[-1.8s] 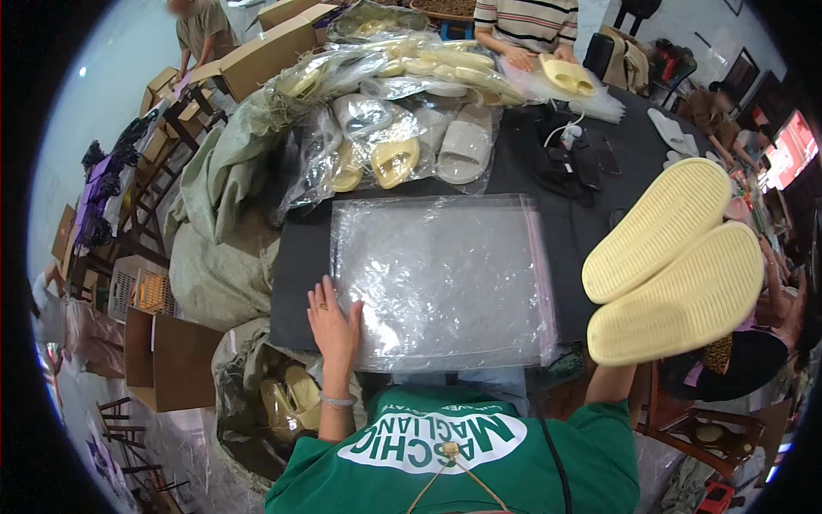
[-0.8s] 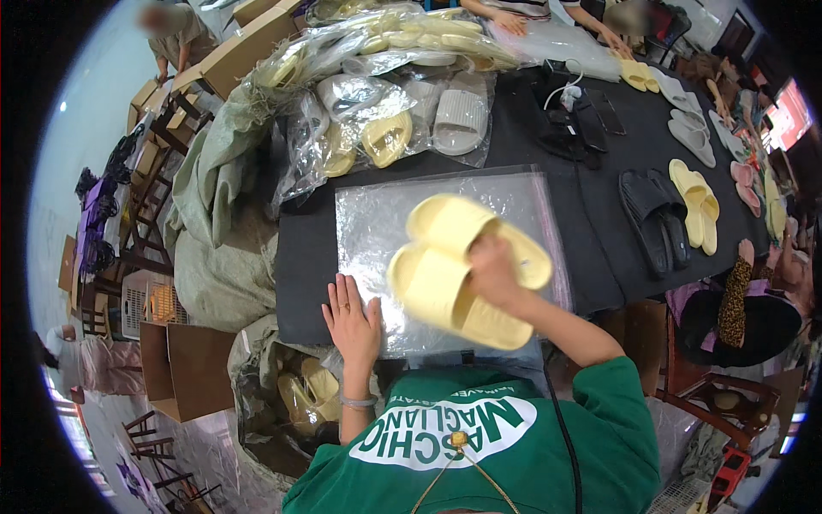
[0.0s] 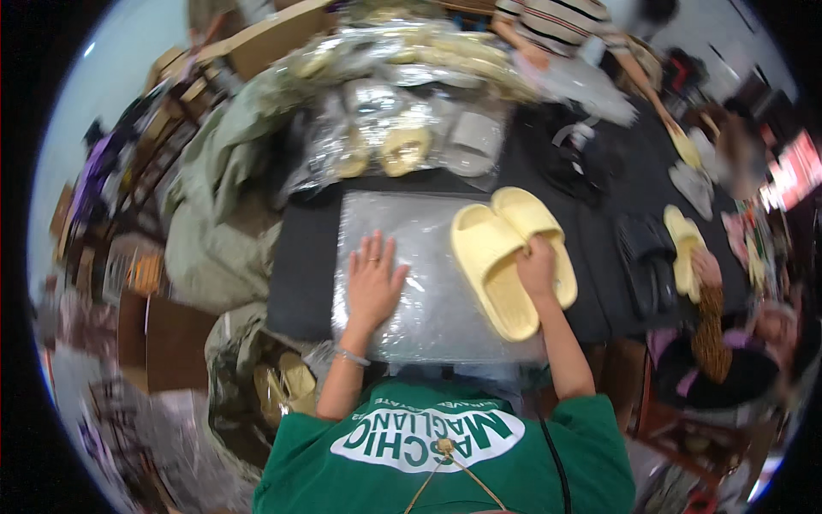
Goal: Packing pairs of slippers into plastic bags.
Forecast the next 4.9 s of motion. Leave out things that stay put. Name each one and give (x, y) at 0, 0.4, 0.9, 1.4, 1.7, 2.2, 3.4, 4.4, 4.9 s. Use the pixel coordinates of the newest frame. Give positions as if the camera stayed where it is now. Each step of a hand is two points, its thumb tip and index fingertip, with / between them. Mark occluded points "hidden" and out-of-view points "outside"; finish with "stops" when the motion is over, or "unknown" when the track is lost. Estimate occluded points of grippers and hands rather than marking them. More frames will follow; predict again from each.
pair of yellow slippers: (512, 261) (600, 261) (637, 242) (636, 250) stops
pair of black slippers: hidden hidden hidden hidden (284, 162) (284, 162) (284, 162) (284, 162) (347, 234)
clear plastic bag: hidden hidden hidden hidden (287, 164) (287, 164) (287, 164) (287, 164) (363, 228)
right hand: (518, 252)/(526, 249) (608, 262)/(615, 245) (638, 235)/(643, 230) (576, 255)/(576, 239) (515, 274)/(508, 268) (515, 273)/(508, 267) (517, 271)/(518, 245) (475, 221)/(469, 208) (369, 234)/(359, 196)

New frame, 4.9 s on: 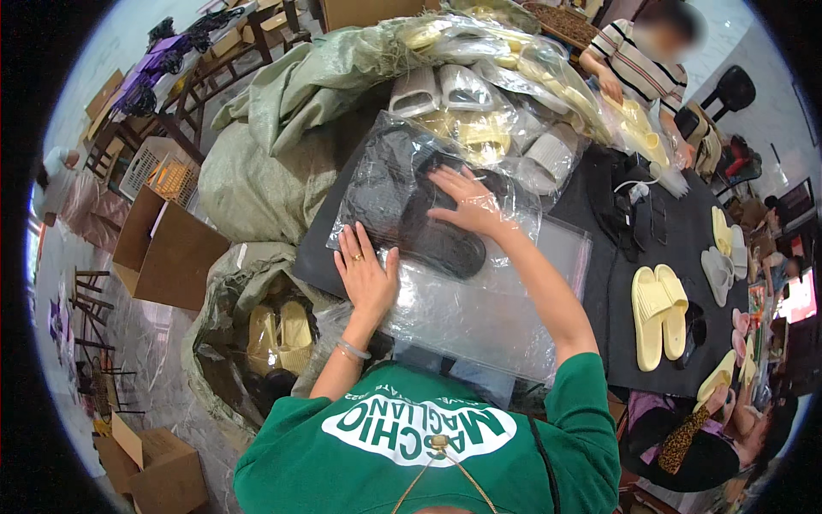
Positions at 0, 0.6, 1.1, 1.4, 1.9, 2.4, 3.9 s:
pair of black slippers: (414, 206) (451, 217) (472, 274) (476, 272) (565, 301) (684, 297) (543, 253)
clear plastic bag: (430, 206) (469, 218) (480, 275) (479, 276) (480, 278) stops
left hand: (394, 251)/(355, 225) (360, 257)/(317, 227) (429, 286)/(424, 248) (422, 275)/(406, 238) (442, 288)/(421, 249) (435, 290)/(412, 252) (464, 218)/(459, 190)
right hand: (430, 214)/(432, 174) (484, 225)/(479, 208) (478, 280)/(472, 264) (475, 280)/(471, 264) (568, 315)/(568, 301) (673, 347)/(684, 332) (540, 244)/(545, 229)

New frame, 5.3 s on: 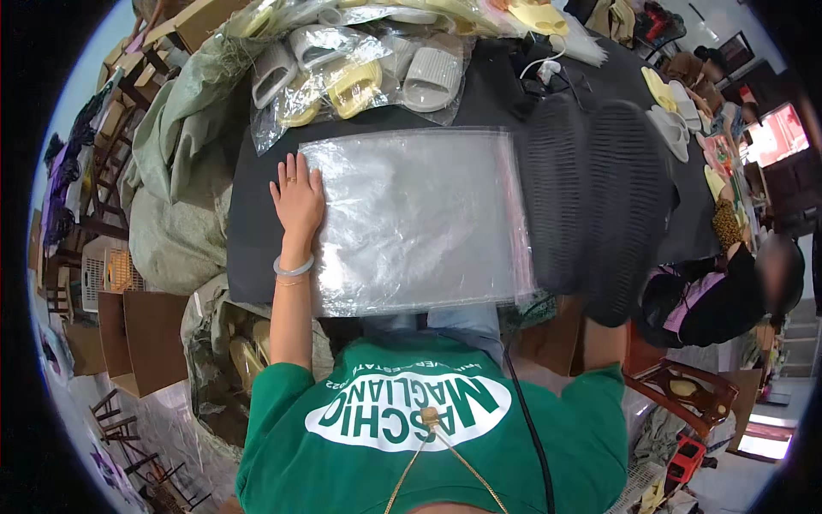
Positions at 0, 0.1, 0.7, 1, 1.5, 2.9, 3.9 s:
pair of black slippers: (597, 206) (623, 201) (617, 208) (619, 198) (617, 180) (611, 186) (611, 186)
pair of white slippers: (299, 59) (299, 59) (299, 59) (299, 59) (299, 59) (272, 76) (424, 222)
clear plastic bag: (304, 76) (304, 76) (304, 76) (304, 76) (304, 76) (266, 91) (409, 225)
right hand: (572, 235)/(568, 227) (605, 255)/(600, 247) (644, 194)/(638, 193) (638, 192)/(635, 191) (632, 180)/(636, 172) (531, 229)/(524, 220) (536, 221)/(531, 212)

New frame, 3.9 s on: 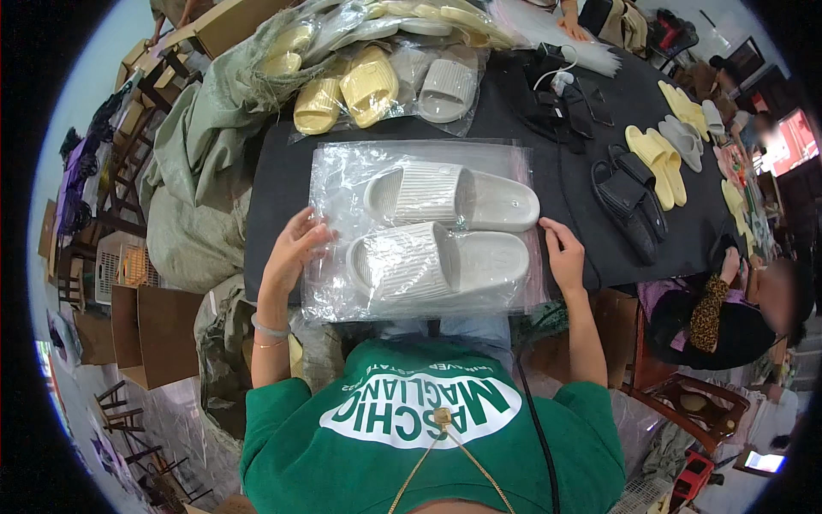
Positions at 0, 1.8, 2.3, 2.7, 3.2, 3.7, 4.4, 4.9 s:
pair of white slippers: (439, 231) (671, 188) (422, 232) (557, 213) (404, 209) stops
left hand: (322, 227)/(314, 213) (385, 275)/(359, 233) (360, 265)/(352, 234) (362, 266)/(350, 234) (364, 269)/(353, 241) (361, 269)/(353, 242) (361, 271)/(351, 243) (350, 270)/(344, 241)
right hand: (549, 233)/(544, 224) (637, 216)/(628, 200) (404, 220)/(386, 217) (560, 221)/(558, 198) (493, 217)/(485, 200) (530, 292)/(533, 300) (530, 298)/(533, 304) (536, 293)/(545, 294)

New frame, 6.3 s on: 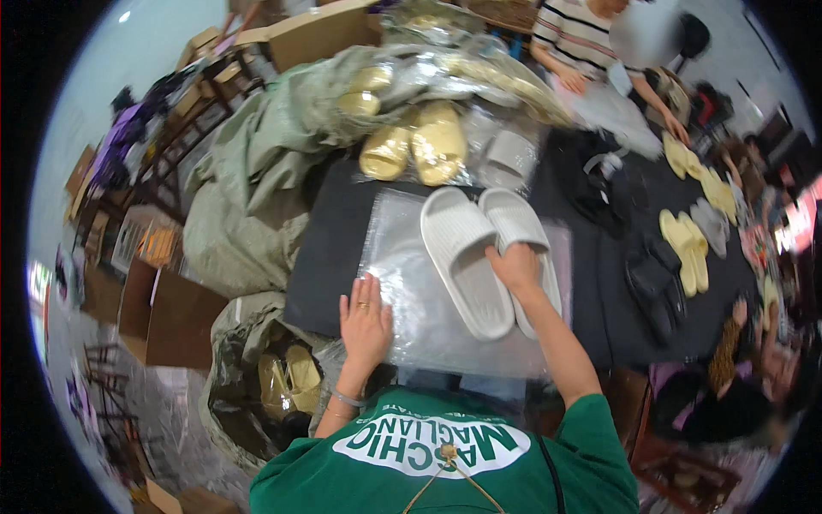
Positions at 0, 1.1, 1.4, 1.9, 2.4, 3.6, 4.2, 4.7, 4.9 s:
pair of white slippers: (492, 260) (654, 307) (651, 308) (736, 305) stops
bagged yellow and black slippers: (289, 389) (289, 389) (289, 389) (289, 389) (289, 389) (283, 388) (204, 333) (399, 104) (423, 123)
left hand: (386, 308)/(374, 280) (377, 306)/(367, 279) (377, 309)/(365, 283) (279, 375)/(268, 374) (287, 407)/(253, 422) (271, 403)/(270, 408) (207, 391)/(196, 389) (348, 90)/(339, 75) (420, 99)/(403, 73)
right hand: (484, 250)/(501, 256) (659, 307)/(662, 303) (665, 315)/(673, 304) (653, 310)/(661, 298) (584, 291)/(581, 281) (573, 299)/(569, 292) stops

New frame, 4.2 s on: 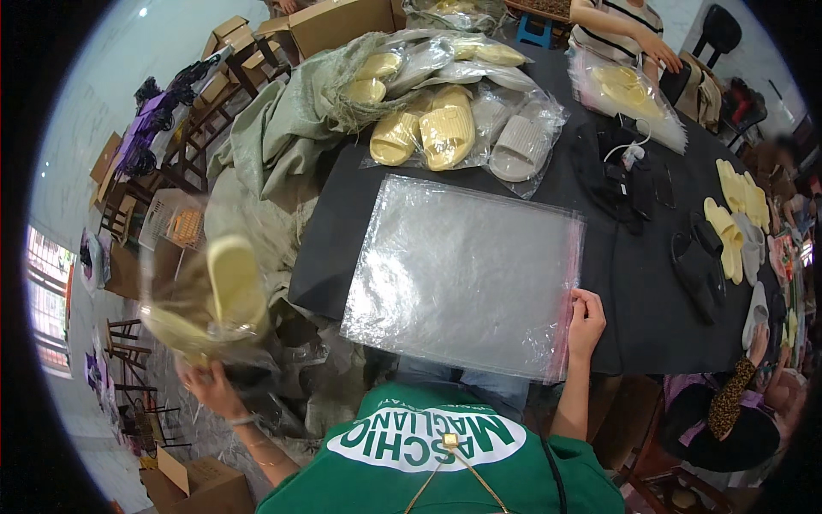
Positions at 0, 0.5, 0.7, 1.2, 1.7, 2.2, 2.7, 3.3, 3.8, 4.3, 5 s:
bagged yellow and black slippers: (212, 308) (401, 90) (432, 108) (432, 116) stops
bagged white slippers: hidden hidden hidden (304, 369) (304, 369) (304, 369) (292, 362) (238, 320) (480, 254) (482, 271) (481, 268)
left hand: (213, 361)/(202, 360) (348, 78)/(338, 64) (426, 84)/(409, 58) (278, 331)/(276, 329) (296, 397)/(297, 401) (297, 385)/(298, 391) (286, 388)/(289, 395) (197, 335)/(198, 339) (396, 253)/(376, 262) (412, 301)/(399, 270) (389, 289)/(377, 283)
right hand: (582, 298)/(576, 292) (583, 298)/(577, 290) (582, 296)/(576, 289) (583, 299)/(578, 292) (584, 296)/(578, 290) (583, 296)/(577, 290) (581, 296)/(575, 289) (586, 295)/(581, 289) (613, 298)/(585, 261) (584, 271)/(581, 261) (560, 297)/(564, 291)

